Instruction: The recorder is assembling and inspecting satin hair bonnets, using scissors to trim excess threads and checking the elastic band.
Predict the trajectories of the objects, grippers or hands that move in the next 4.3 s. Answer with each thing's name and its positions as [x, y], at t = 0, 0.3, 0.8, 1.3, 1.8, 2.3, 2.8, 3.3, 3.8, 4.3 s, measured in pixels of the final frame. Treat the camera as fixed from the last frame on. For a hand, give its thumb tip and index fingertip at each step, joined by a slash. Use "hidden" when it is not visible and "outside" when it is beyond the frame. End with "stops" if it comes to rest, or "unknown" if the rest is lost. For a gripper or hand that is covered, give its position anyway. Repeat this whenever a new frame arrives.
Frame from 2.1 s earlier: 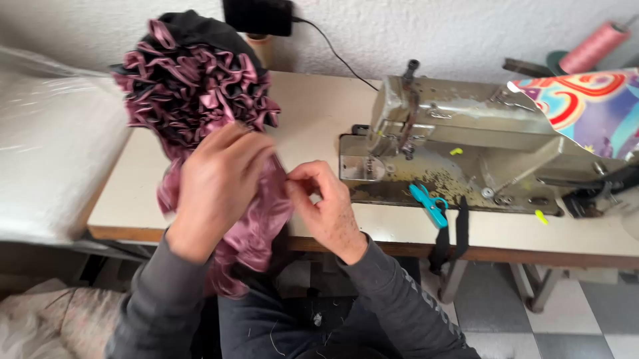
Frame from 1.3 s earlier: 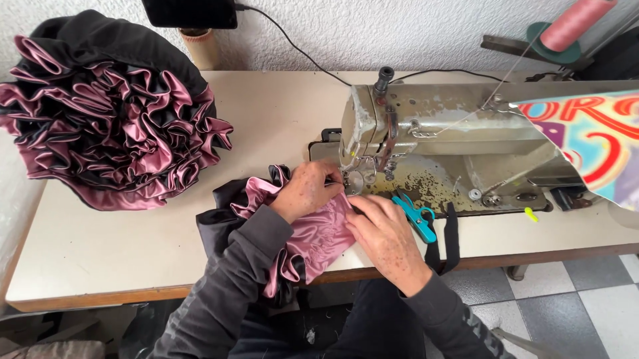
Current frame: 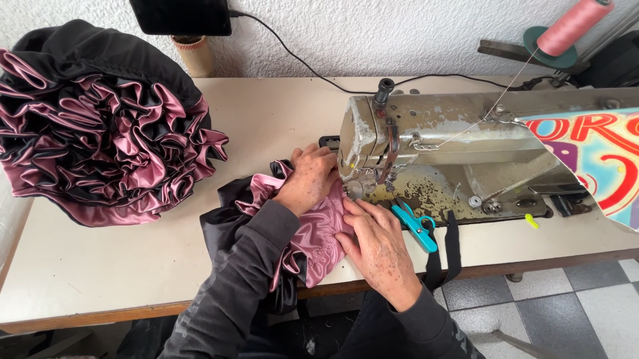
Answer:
left hand: [336, 174]/[334, 172] [337, 175]/[337, 169] [326, 183]/[330, 173] [341, 235]/[346, 211] stops
right hand: [337, 239]/[347, 222] [338, 238]/[348, 220] [339, 239]/[349, 221] [353, 220]/[359, 215] [355, 188]/[358, 186] [353, 188]/[364, 176] [360, 186]/[362, 183] [359, 187]/[364, 177] [357, 187]/[356, 185] [367, 177]/[356, 181]

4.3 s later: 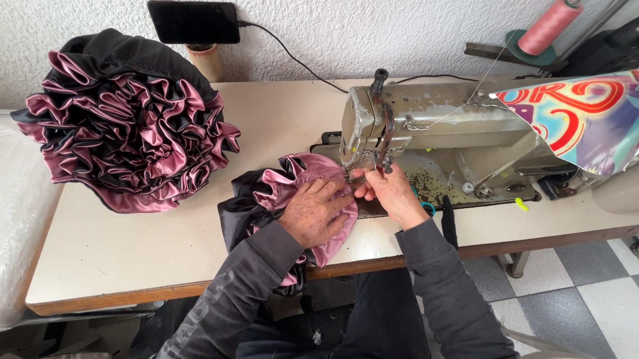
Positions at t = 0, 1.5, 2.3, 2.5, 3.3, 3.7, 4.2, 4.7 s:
right hand: [367, 167]/[357, 172] [358, 187]/[361, 183] [359, 187]/[361, 183] [358, 188]/[360, 183] [361, 183]/[362, 178] [476, 182]/[490, 174] [489, 192]/[491, 194] [487, 196]/[502, 184]

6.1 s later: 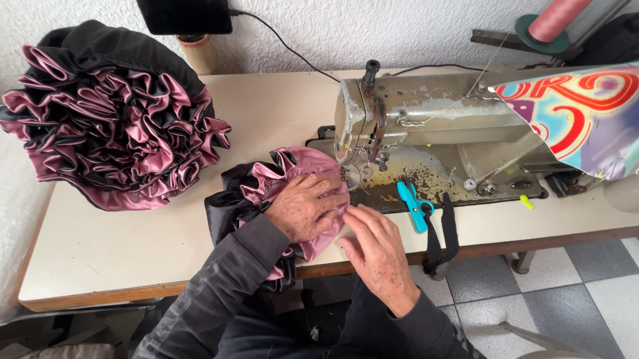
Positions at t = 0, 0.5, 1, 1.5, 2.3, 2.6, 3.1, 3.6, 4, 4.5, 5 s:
left hand: [334, 216]/[344, 198] [334, 217]/[346, 198] [333, 213]/[343, 199] [334, 212]/[342, 198] [336, 211]/[342, 194] [337, 210]/[343, 191] [337, 206]/[341, 187] [331, 208]/[337, 195] [334, 206]/[341, 188] [334, 202]/[339, 184] [334, 200]/[337, 181]
right hand: [342, 243]/[346, 214] [332, 242]/[339, 219] [324, 247]/[330, 216] [327, 244]/[336, 214] [328, 240]/[339, 212] [330, 236]/[340, 208] [331, 230]/[340, 206] [333, 229]/[339, 210] [333, 228]/[340, 208] [334, 225]/[339, 206] [335, 221]/[340, 200]

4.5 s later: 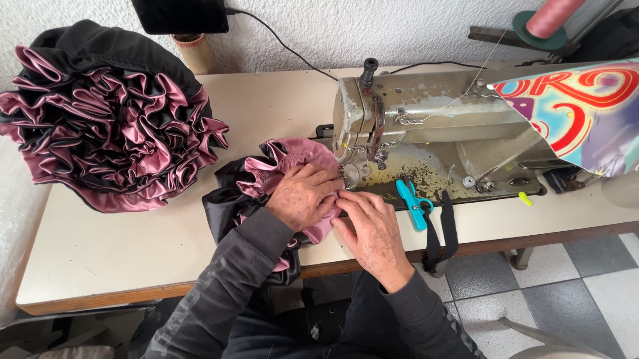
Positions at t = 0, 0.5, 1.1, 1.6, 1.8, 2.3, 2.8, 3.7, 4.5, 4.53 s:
pink and black satin bonnet: [275, 200] [274, 200] [274, 197] [273, 194] [271, 193] [271, 191] [269, 194] [257, 215] stops
turquoise thread snips: [412, 203] [412, 203] [412, 203] [412, 203] [412, 203] [412, 203] [412, 203] [352, 200] [334, 196] [334, 196]
left hand: [333, 199]/[339, 182] [334, 198]/[337, 179] [334, 195]/[337, 174] [327, 190]/[337, 176] [324, 188]/[335, 174] [321, 187]/[336, 173] [318, 184]/[334, 167] [306, 199]/[311, 183] stops
right hand: [334, 223]/[339, 203] [335, 218]/[340, 197] [341, 223]/[345, 203] [475, 190]/[494, 173] [481, 188]/[505, 172] [486, 192]/[494, 190] [416, 206]/[431, 186] [347, 209]/[352, 189] [331, 200]/[332, 183] [332, 200]/[332, 183]

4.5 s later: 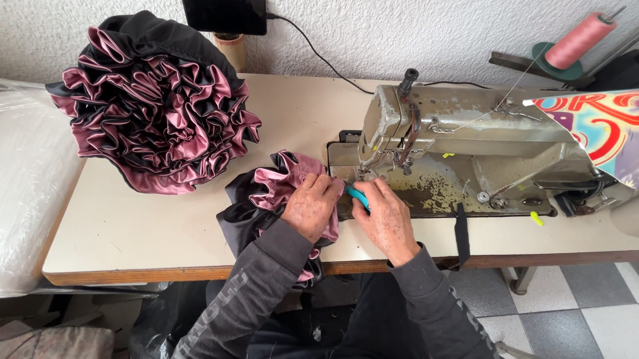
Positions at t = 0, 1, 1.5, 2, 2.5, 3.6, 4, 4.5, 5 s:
pink and black satin bonnet: [280, 209] [286, 225] [294, 227] stops
turquoise thread snips: [358, 197] [387, 198] [387, 199] [385, 198] [386, 210] [364, 216] [360, 215] [415, 196] [404, 194]
left hand: [331, 201]/[338, 183] [340, 200]/[336, 164] [346, 203]/[343, 192] [355, 202]/[355, 196] [351, 190]/[347, 193] [351, 197]/[346, 206] [353, 196]/[347, 206] [336, 163]/[336, 172] [119, 260]/[117, 272]
right hand: [355, 201]/[358, 185] [380, 203]/[389, 184] [381, 206]/[389, 184] [379, 206]/[387, 184] [372, 213]/[386, 190] [362, 222]/[359, 207] [362, 222]/[358, 208] [405, 199]/[417, 183] [400, 203]/[412, 185]

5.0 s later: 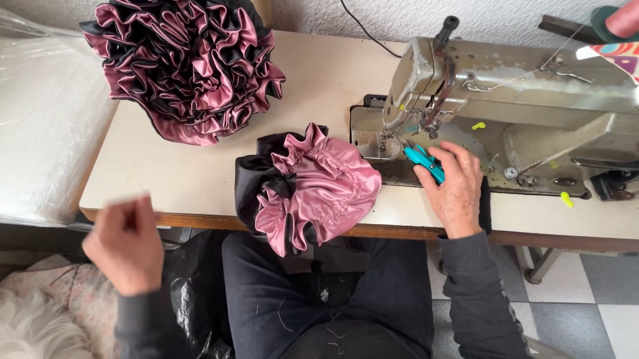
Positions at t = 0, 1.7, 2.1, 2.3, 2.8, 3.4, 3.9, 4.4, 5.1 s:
pink and black satin bonnet: [306, 187] [319, 180] [318, 179] [318, 177] [317, 177] [313, 177] [324, 178] [323, 176] [322, 189]
left hand: [147, 199]/[144, 210] [367, 151]/[360, 139] [366, 154]/[360, 143] [367, 155]/[360, 143] [364, 154]/[360, 142] [364, 154]/[356, 140] [360, 147]/[352, 137] [366, 157]/[355, 144] [369, 162]/[366, 158]
right hand: [420, 170]/[433, 152] [371, 220]/[369, 202] unknown

